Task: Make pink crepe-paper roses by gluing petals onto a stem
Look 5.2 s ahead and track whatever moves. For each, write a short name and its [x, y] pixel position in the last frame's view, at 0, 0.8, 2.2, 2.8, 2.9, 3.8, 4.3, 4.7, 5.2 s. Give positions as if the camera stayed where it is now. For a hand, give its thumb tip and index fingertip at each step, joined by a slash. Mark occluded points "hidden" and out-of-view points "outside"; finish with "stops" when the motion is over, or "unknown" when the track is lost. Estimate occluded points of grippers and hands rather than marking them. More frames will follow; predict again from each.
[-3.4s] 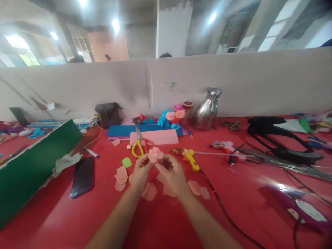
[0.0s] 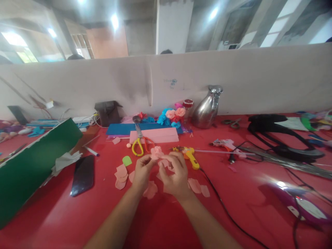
pink crepe-paper rose: [157, 153] [159, 154] [162, 154] [160, 155] [160, 155] [151, 148] [151, 147] [147, 145] [147, 145]
yellow hot glue gun: [189, 154] [189, 154] [189, 154] [189, 154] [189, 154] [189, 154] [189, 153] [193, 143] [178, 150]
left hand: [158, 158]/[159, 160] [159, 159]/[161, 162] [161, 160]/[162, 159] [159, 159]/[159, 162] [158, 160]/[158, 162] [153, 155]/[152, 158] [154, 156]/[150, 156] [148, 153]/[146, 154] [147, 154]/[145, 153]
right hand: [163, 164]/[161, 157] [163, 163]/[161, 157] [165, 160]/[164, 157] [172, 162]/[171, 155] [173, 160]/[171, 155] [170, 156]/[166, 154] [190, 161]/[191, 160] [187, 148]/[187, 144] [170, 158]/[171, 163]

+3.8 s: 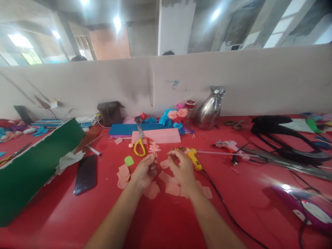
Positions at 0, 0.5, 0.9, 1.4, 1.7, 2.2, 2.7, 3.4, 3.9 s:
yellow hot glue gun: [191, 154] [191, 154] [196, 144] [181, 151] [176, 152] [175, 153] [175, 153] [185, 150] [197, 152]
left hand: [156, 155]/[154, 158] [156, 157]/[153, 156] [150, 154]/[148, 154] [149, 154]/[147, 154] [150, 155]/[148, 154] [150, 155]/[148, 154] [150, 155]/[149, 155] [150, 155]/[148, 155] [156, 159]/[153, 158]
right hand: [172, 156]/[169, 155] [193, 162]/[193, 161] [189, 149]/[189, 145] [172, 159]/[173, 163] [169, 158]/[169, 161] [169, 158]/[168, 160] [169, 158]/[168, 161] [178, 155]/[181, 161] [194, 149]/[197, 150]

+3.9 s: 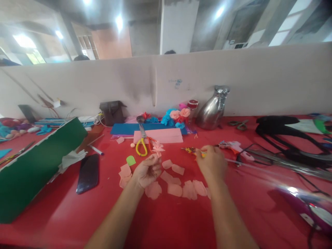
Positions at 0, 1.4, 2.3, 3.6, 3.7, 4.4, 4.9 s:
left hand: [158, 159]/[155, 158] [163, 160]/[162, 160] [163, 159]/[161, 158] [162, 160]/[162, 159] [163, 160]/[163, 158] [160, 156]/[160, 158] [160, 156]/[159, 156]
right hand: [197, 149]/[200, 150] [164, 157]/[163, 157] [165, 157]/[163, 157] [164, 157]/[162, 159] [164, 157]/[161, 158] [164, 157]/[161, 162] [163, 158]/[160, 159]

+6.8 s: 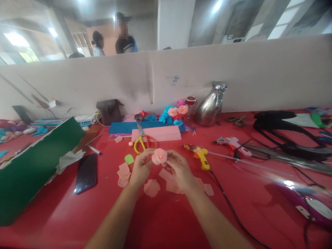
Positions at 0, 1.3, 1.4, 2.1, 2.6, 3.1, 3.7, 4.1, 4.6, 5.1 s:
pink crepe-paper rose: [159, 156] [162, 152] [161, 152] [159, 165] [158, 164] [156, 156] [149, 148] [152, 148] [153, 150] [156, 154]
left hand: [159, 157]/[161, 153] [162, 159]/[162, 155] [162, 159]/[162, 154] [160, 165]/[161, 160] [160, 164]/[161, 160] [159, 161]/[156, 155] [155, 153]/[154, 151] [158, 153]/[157, 151] [159, 156]/[160, 154] [154, 157]/[156, 156]
right hand: [165, 157]/[163, 157] [167, 155]/[166, 158] [168, 155]/[166, 157] [164, 158]/[163, 161] [166, 156]/[163, 163] [171, 152]/[167, 151] [161, 158]/[160, 158] [161, 161]/[158, 158] [159, 160]/[157, 161] [165, 156]/[161, 156]

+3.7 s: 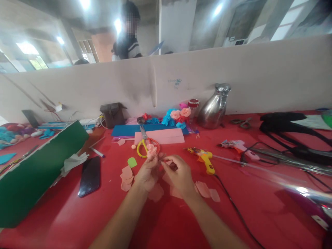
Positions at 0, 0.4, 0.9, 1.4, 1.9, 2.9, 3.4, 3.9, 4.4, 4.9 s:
pink crepe-paper rose: [151, 151] [155, 151] [155, 154] [159, 157] [161, 158] [160, 158] [160, 158] [163, 157] [164, 158] [161, 157]
left hand: [158, 156]/[156, 154] [161, 157]/[160, 155] [162, 159]/[162, 157] [156, 161]/[159, 160] [157, 162]/[160, 159] [153, 161]/[159, 161] [153, 161]/[159, 160] [155, 159]/[158, 159] stops
right hand: [164, 162]/[163, 161] [164, 164]/[161, 162] [162, 164]/[160, 165] [167, 160]/[164, 160] [169, 158]/[168, 162] [167, 160]/[166, 164] [167, 161]/[166, 164] [167, 160]/[165, 166] [164, 161]/[168, 167] [168, 161]/[171, 167]

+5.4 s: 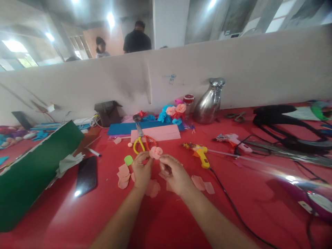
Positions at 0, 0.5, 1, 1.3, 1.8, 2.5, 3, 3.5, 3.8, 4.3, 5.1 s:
pink crepe-paper rose: [156, 153] [158, 154] [159, 154] [156, 154] [156, 156] [154, 156] [154, 155] [158, 157] [157, 157] [157, 157] [159, 161]
left hand: [153, 155]/[154, 156] [153, 157]/[155, 157] [155, 157]/[157, 159] [154, 158]/[157, 157] [154, 158]/[157, 156] [157, 158]/[158, 157] [159, 157]/[162, 158] [161, 159]/[164, 160] [161, 157]/[165, 160] [161, 158]/[164, 162] [162, 163]/[166, 162]
right hand: [161, 159]/[165, 164] [159, 157]/[162, 165] [166, 154]/[164, 161] [170, 152]/[169, 157] [162, 158]/[164, 164] [165, 156]/[165, 163] [166, 155]/[165, 164] [165, 156]/[166, 162] [165, 156]/[165, 163] [165, 155]/[166, 165] [167, 154]/[166, 160]

